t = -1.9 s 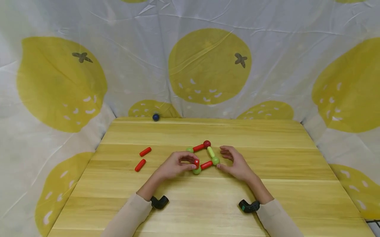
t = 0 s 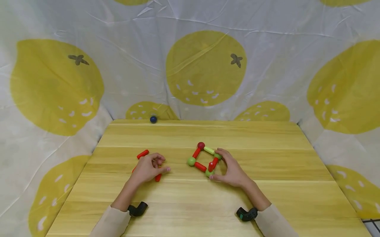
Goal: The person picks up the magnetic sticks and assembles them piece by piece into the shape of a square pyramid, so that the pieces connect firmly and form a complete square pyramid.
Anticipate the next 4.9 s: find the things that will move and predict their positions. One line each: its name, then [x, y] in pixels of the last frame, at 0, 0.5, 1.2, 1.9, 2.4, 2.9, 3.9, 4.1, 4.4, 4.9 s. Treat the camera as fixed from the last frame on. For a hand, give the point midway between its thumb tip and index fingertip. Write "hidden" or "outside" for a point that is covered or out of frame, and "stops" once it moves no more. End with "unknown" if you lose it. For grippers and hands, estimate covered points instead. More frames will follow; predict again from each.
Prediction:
red magnetic stick: [211, 166] [211, 165] [213, 163] [213, 162] [214, 160] [217, 153] [214, 146] stops
red magnetic stick: [159, 176] [160, 174] [175, 162] [192, 160] [193, 160] [201, 163] [210, 163] [213, 164] stops
left hand: [163, 166] [161, 169] [173, 159] [188, 159] [188, 162] [195, 166] [203, 168] [201, 168] [182, 162] [146, 159]

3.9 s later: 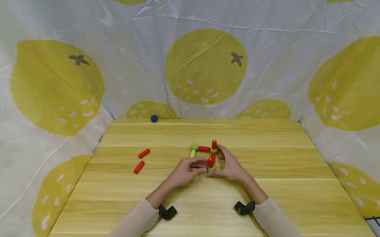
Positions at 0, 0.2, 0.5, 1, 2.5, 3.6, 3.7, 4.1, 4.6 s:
red magnetic stick: [214, 144] [215, 144] [217, 144] [217, 143] [216, 143] [214, 139] [213, 138] [212, 138] [202, 139]
red magnetic stick: [210, 162] [213, 162] [216, 162] [215, 162] [216, 162] [217, 157] [217, 156] [220, 154] [218, 150]
red magnetic stick: [139, 167] [139, 167] [139, 167] [139, 167] [178, 158] [197, 160] [197, 160] [202, 161] [208, 164]
left hand: [204, 167] [201, 167] [183, 161] [147, 159] [175, 158] [193, 159] [193, 159] [199, 160] [206, 163]

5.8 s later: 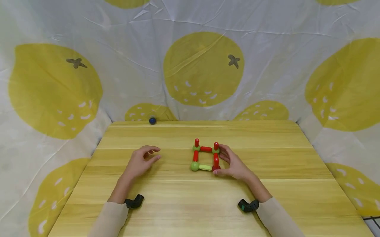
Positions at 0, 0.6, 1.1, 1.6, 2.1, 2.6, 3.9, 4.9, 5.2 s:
red magnetic stick: [216, 146] [216, 146] [215, 144] [215, 144] [214, 144] [211, 142] [211, 146] [210, 148] [209, 149]
red magnetic stick: [217, 162] [216, 161] [216, 160] [216, 160] [216, 160] [216, 158] [214, 161] [210, 160] [209, 160]
red magnetic stick: hidden [142, 154] [160, 150] [183, 155] [194, 159] [196, 160] [194, 161] [199, 160] [199, 160]
left hand: [156, 154] [142, 152] [157, 151] [179, 155] [191, 159] [192, 160] [190, 154] [194, 154] [195, 155]

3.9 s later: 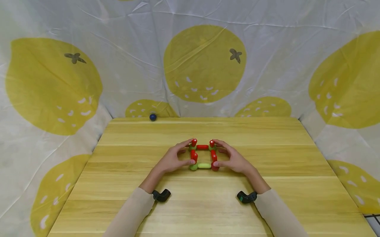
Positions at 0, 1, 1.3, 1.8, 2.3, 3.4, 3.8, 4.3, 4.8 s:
dark blue magnetic ball: [153, 117] [153, 117] [153, 117] [153, 117] [153, 117] [153, 117] [152, 119] [158, 125] [183, 140]
left hand: [191, 151] [195, 151] [195, 152] [195, 152] [181, 137] [150, 117] [151, 118] [155, 124] [180, 140]

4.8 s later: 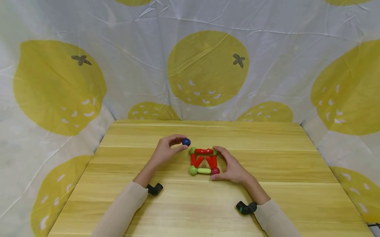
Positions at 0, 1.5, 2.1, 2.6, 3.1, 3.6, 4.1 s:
dark blue magnetic ball: [186, 142] [202, 152] stops
left hand: [183, 143] [200, 153] [200, 154] [199, 153] [200, 153] [202, 154] [197, 157]
right hand: [208, 162] [206, 157] [206, 157] [206, 162] [205, 160] [205, 153] [209, 153]

